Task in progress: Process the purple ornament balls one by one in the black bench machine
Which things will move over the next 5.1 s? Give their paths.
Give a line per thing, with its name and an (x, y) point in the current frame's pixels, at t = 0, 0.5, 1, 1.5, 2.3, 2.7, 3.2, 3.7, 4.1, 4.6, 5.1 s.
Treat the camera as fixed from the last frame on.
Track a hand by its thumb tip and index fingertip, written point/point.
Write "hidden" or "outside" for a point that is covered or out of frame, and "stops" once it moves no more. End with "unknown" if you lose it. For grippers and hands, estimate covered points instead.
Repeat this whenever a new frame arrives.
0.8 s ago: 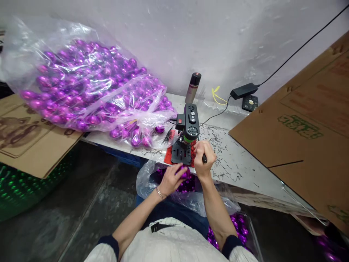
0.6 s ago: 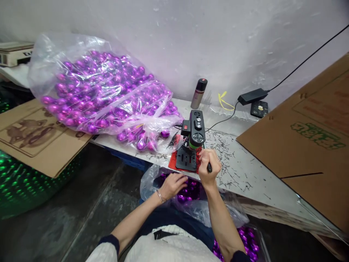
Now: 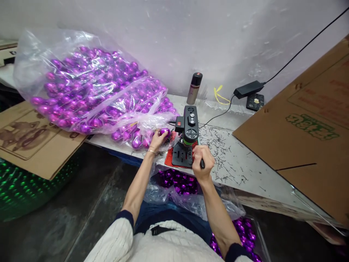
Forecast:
shiny purple ornament ball: (171, 141) (182, 149) (184, 150) (183, 148) (182, 156) hidden hidden hidden hidden hidden hidden
shiny purple ornament ball: hidden hidden hidden hidden hidden hidden hidden (170, 132) (170, 150) (176, 148) (181, 148)
black-handled machine lever: (202, 162) (206, 158) (205, 161) (199, 167) (206, 159) (201, 165) (200, 166) (199, 165) (200, 165) (207, 157) (206, 161)
right hand: (198, 151)/(193, 158) (200, 146)/(195, 153) (200, 149)/(194, 154) (196, 158)/(191, 161) (201, 148)/(195, 155) (197, 154)/(192, 160) (197, 154)/(192, 161) (197, 154)/(192, 160) (196, 154)/(192, 160) (200, 143)/(196, 153) (199, 148)/(194, 154)

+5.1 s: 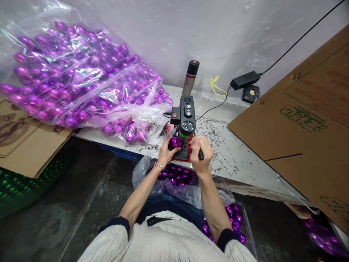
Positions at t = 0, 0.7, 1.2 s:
black-handled machine lever: (201, 154) (198, 157) (194, 161)
right hand: (195, 142)/(189, 148) (194, 146)/(188, 150) (190, 153)/(186, 155)

